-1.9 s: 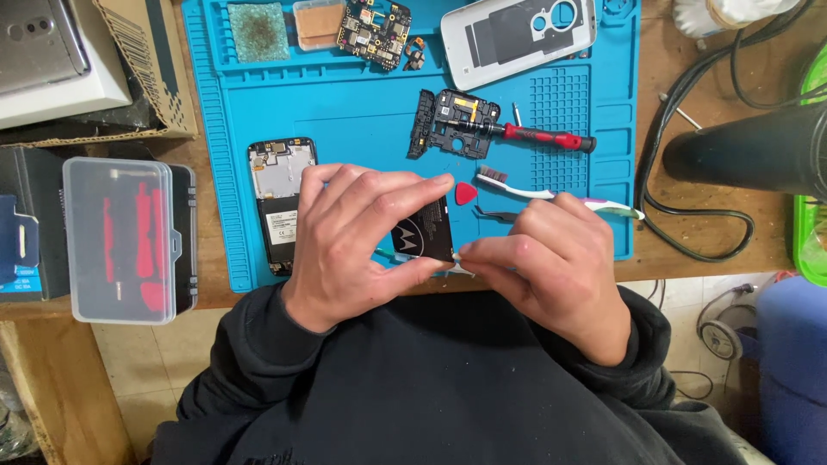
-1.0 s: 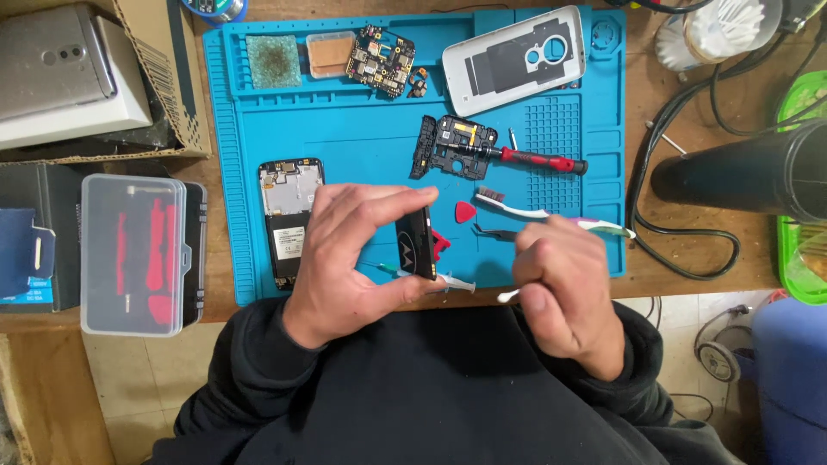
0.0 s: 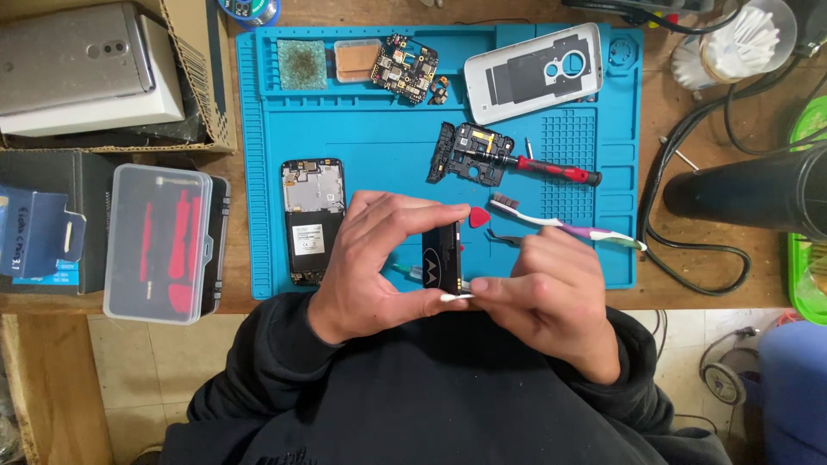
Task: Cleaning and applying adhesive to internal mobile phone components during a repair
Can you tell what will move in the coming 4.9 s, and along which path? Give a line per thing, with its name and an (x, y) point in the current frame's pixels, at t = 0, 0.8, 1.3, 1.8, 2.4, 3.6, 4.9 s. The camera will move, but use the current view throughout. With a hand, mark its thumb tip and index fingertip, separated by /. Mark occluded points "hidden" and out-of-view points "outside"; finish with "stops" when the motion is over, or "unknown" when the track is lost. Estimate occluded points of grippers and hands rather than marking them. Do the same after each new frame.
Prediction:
black Motorola phone battery: (441, 257) (439, 249) (439, 251) (437, 252) (438, 254) (434, 241) (425, 234)
white cotton swab: (465, 296) (485, 272) (470, 285) (471, 286) (473, 287) (537, 247) (486, 239)
left hand: (457, 296)/(462, 216) (463, 299)/(457, 207) (461, 301)/(458, 210) (460, 298)/(458, 210) (460, 299)/(459, 213) (448, 284)/(435, 176) (385, 251)/(407, 160)
right hand: (479, 300)/(478, 283) (502, 270)/(498, 263) (486, 282)/(487, 275) (489, 280)/(490, 277) (486, 283)/(486, 277) (551, 249)/(541, 243) (486, 244)/(497, 242)

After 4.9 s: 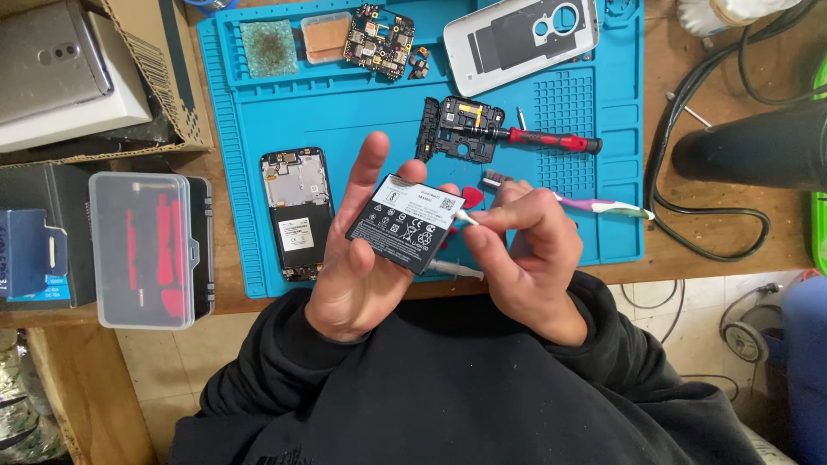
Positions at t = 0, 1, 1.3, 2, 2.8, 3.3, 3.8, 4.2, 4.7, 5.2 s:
black Motorola phone battery: (406, 223) (408, 223) (406, 221) (459, 259) (433, 246) (438, 250) (451, 269) (445, 250) (447, 266) (426, 267)
white cotton swab: (473, 222) (461, 260) (500, 199) (531, 234) (505, 258) (464, 291) (485, 219) (519, 242) (523, 226) (502, 253)
left hand: (359, 247)/(384, 143) (366, 251)/(380, 150) (363, 248)/(375, 143) (448, 308)/(436, 197) (457, 289)/(445, 203) (462, 296)/(451, 208) (471, 306)/(469, 226) (451, 267)/(459, 210) (450, 322)/(409, 207) (454, 316)/(436, 213)
right hand: (473, 228)/(485, 225) (460, 265)/(471, 255) (504, 213)/(509, 202) (488, 320)/(511, 210) (524, 247)/(495, 245) (474, 294)/(477, 275) (490, 220)/(502, 212) (469, 242)/(485, 245) (481, 233)/(475, 246) (515, 246)/(499, 254)

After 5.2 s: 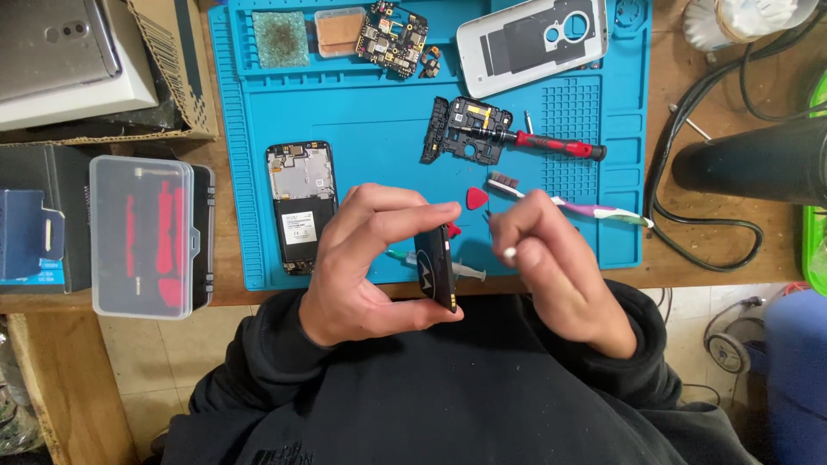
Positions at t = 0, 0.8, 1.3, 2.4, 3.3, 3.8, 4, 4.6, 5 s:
black Motorola phone battery: (435, 265) (449, 280) (447, 275) (438, 262) (438, 260) (445, 269) (446, 266) (389, 189) (404, 196)
white cotton swab: (510, 254) (497, 240) (496, 242) (479, 284) (466, 309) (482, 262) (501, 226) (479, 259) (454, 254)
left hand: (462, 315)/(448, 213) (469, 322)/(469, 229) (468, 317)/(469, 226) (463, 306)/(455, 212) (451, 306)/(454, 213) (462, 309)/(466, 222) (467, 306)/(466, 220) (347, 206)/(384, 128) (366, 221)/(397, 141)
right hand: (525, 248)/(506, 255) (498, 244)/(506, 234) (502, 243)/(516, 232) (493, 280)/(494, 271) (486, 294)/(482, 295) (489, 256)/(501, 253) (491, 229)/(508, 220) (492, 259)/(494, 250) (474, 250)/(477, 251)

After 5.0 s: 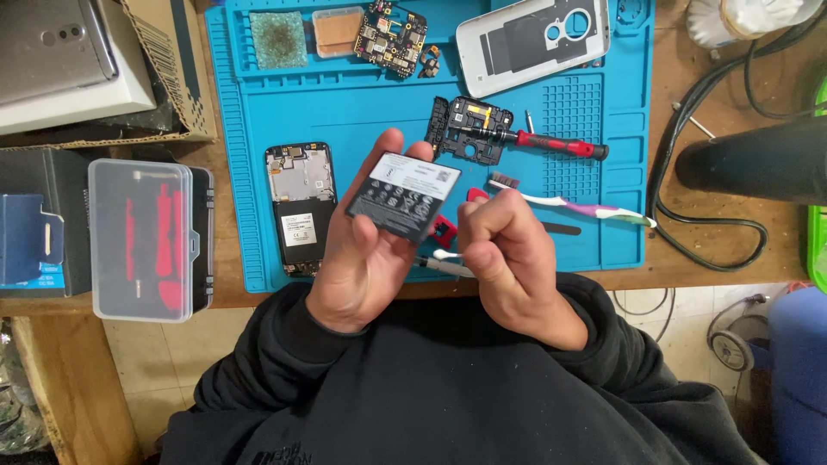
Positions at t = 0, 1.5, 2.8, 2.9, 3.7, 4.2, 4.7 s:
black Motorola phone battery: (403, 196) (404, 239) (416, 233) (417, 234) (420, 234) (433, 199) (438, 87)
white cotton swab: (455, 254) (471, 236) stops
black curved tweezers: (556, 227) (528, 221) (489, 228) (487, 228) (471, 243) (480, 217) (451, 131)
left hand: (365, 222)/(396, 140) (383, 274)/(390, 181) (425, 288)/(369, 205) (425, 288)/(368, 205) (425, 288)/(374, 205) (390, 282)/(331, 198) (285, 258)/(285, 230)
right hand: (475, 251)/(478, 252) (519, 228)/(535, 218) (504, 228)/(487, 223) (503, 226)/(485, 222) (480, 240)/(477, 261) (492, 213)/(492, 242) (465, 132)/(467, 162)

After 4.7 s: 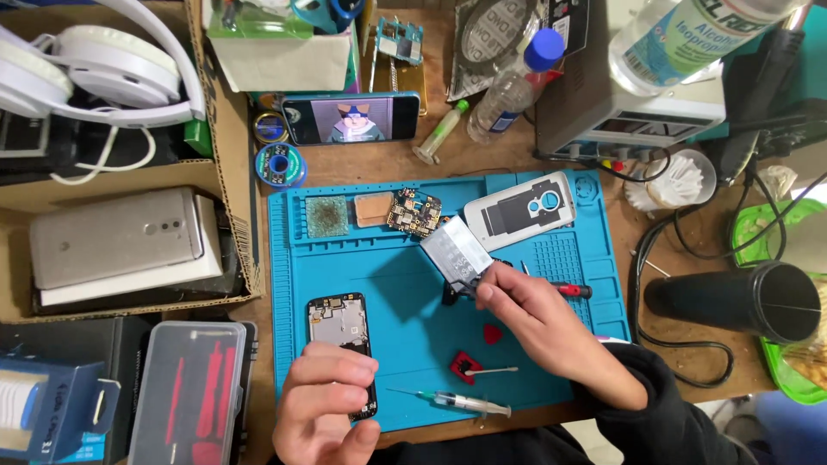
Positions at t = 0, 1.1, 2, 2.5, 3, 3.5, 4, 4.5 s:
black Motorola phone battery: (456, 253) (381, 216) (369, 226) stops
black curved tweezers: (472, 289) (402, 246) (390, 259) (445, 308) (575, 337) (559, 365) (542, 354) hidden
clear syringe with green needle: (470, 404) (470, 404) (470, 404) (470, 404) (470, 404) (470, 404) (474, 402) (496, 383)
white and purple toothbrush: (619, 389) (619, 389) (619, 389) (619, 389) (619, 389) (619, 389) (572, 346) (584, 329)
left hand: (369, 427)/(361, 397) (357, 418)/(366, 401) (362, 425)/(372, 403) (385, 430)/(388, 411) (486, 411)/(479, 378) (450, 409)/(440, 383) (447, 403)/(438, 405) (478, 384)/(469, 383)
right hand: (482, 289)/(484, 311) (404, 247)/(425, 264) (396, 263)/(411, 264) (460, 314)/(471, 313) (588, 344)/(578, 336) (538, 380)/(541, 368) (534, 363)/(543, 351) (507, 404)/(509, 373)

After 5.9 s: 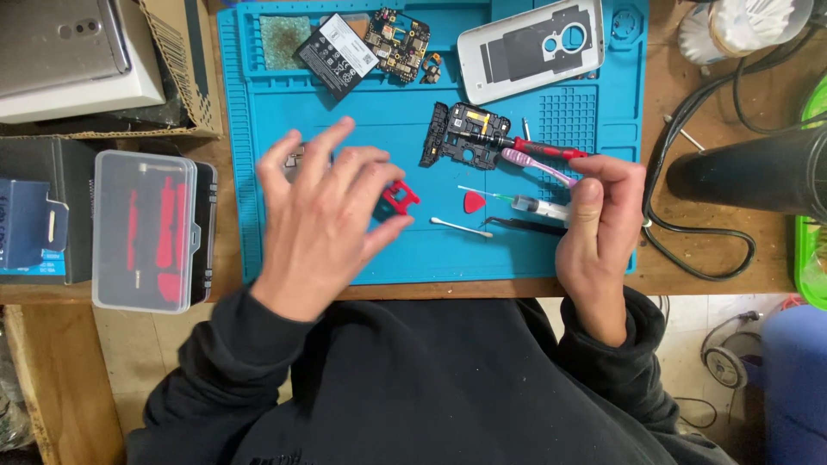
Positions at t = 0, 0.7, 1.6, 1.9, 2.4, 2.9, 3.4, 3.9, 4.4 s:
clear syringe with green needle: (545, 208) (533, 215) (577, 205) (583, 207) (585, 200) (578, 181) (590, 165) (573, 189) (493, 215)
small red and black plastic holder: (399, 196) (361, 131) stops
red triangular pry pick: (473, 201) (473, 201) (477, 209) (473, 218) (334, 132) stops
narrow black phone speaker module: (434, 134) (434, 134) (434, 134) (434, 134) (434, 134) (434, 134) (436, 138) (453, 202) (452, 240)
left hand: (407, 220)/(390, 176) (362, 154)/(355, 113) (476, 197)/(461, 207) (466, 213)/(453, 207) (329, 122)/(311, 129) (394, 174)/(382, 122) (429, 172)/(438, 102) (438, 228)/(452, 166) (448, 272)/(451, 193)
right hand: (596, 184)/(581, 165) (580, 179)/(561, 170) (645, 194)/(588, 174) (653, 202)/(585, 201) (642, 191)/(600, 192) (606, 187)/(619, 190) (606, 185)/(621, 180) (560, 204)/(576, 167) (466, 218)/(493, 203)

